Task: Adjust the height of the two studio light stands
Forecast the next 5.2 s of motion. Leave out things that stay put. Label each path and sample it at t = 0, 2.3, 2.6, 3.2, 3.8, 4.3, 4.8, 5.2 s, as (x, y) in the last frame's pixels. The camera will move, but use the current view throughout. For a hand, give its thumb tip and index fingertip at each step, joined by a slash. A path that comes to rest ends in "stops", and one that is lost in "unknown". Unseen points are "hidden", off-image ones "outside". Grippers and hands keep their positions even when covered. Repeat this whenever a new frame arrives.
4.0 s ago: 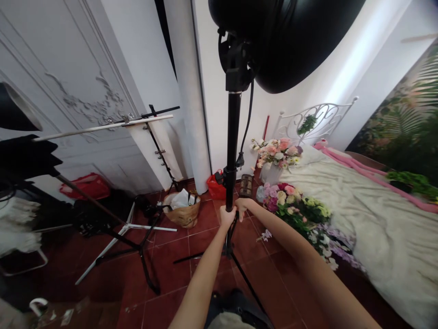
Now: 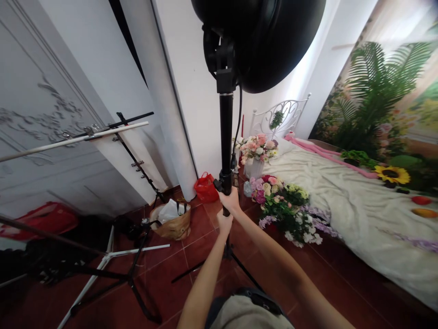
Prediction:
black light stand with dome reflector lamp: (226, 151) (226, 187) stops
right hand: (216, 189)/(219, 192) (229, 227)/(228, 213) (234, 229)/(232, 215) (237, 234)/(237, 220) (237, 211)/(234, 206) (231, 209)/(232, 212) (240, 219)/(234, 212) (239, 218)/(234, 212)

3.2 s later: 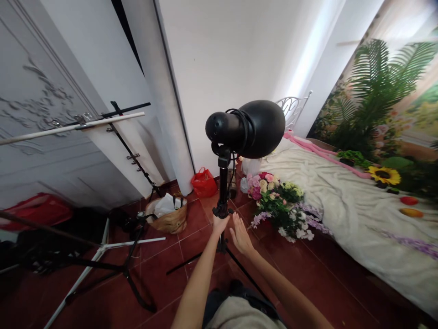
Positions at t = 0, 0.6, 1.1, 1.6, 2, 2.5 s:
right hand: (232, 229)/(233, 216) (233, 207)/(230, 202) (227, 205)/(228, 208) (236, 215)/(230, 208) (235, 213)/(230, 207) (232, 207)/(228, 210)

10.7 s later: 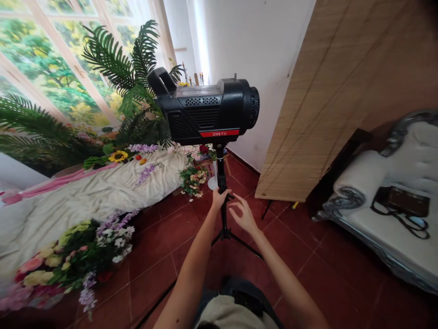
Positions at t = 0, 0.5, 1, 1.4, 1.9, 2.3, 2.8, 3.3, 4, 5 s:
right hand: (232, 208)/(230, 204) (233, 206)/(232, 196) (235, 204)/(234, 193) (234, 202)/(233, 194) (233, 200)/(235, 205) (232, 197)/(233, 201) (232, 192)/(234, 205) (232, 196)/(236, 203) (232, 194)/(232, 206) (232, 196)/(233, 211)

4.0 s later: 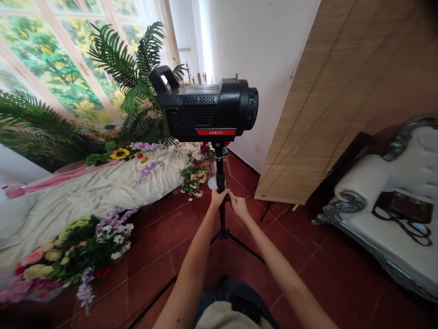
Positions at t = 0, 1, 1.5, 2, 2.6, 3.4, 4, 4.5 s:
right hand: (231, 194)/(231, 205) (230, 196)/(232, 211) (162, 294)/(170, 308) outside outside outside outside outside

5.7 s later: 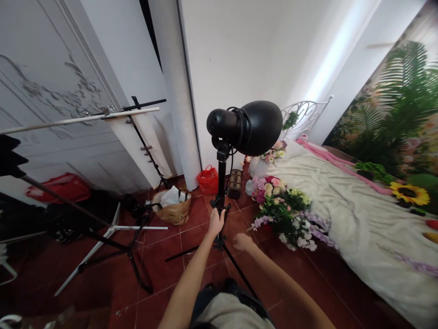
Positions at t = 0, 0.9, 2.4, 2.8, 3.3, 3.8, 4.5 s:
black light stand with dome reflector lamp: (222, 177) (222, 180) (225, 137) stops
right hand: (235, 243)/(233, 237) (215, 201)/(216, 200) (217, 182)/(224, 169) (232, 223)/(229, 212) (230, 216)/(228, 204) (233, 208)/(230, 205) (231, 210)/(232, 207)

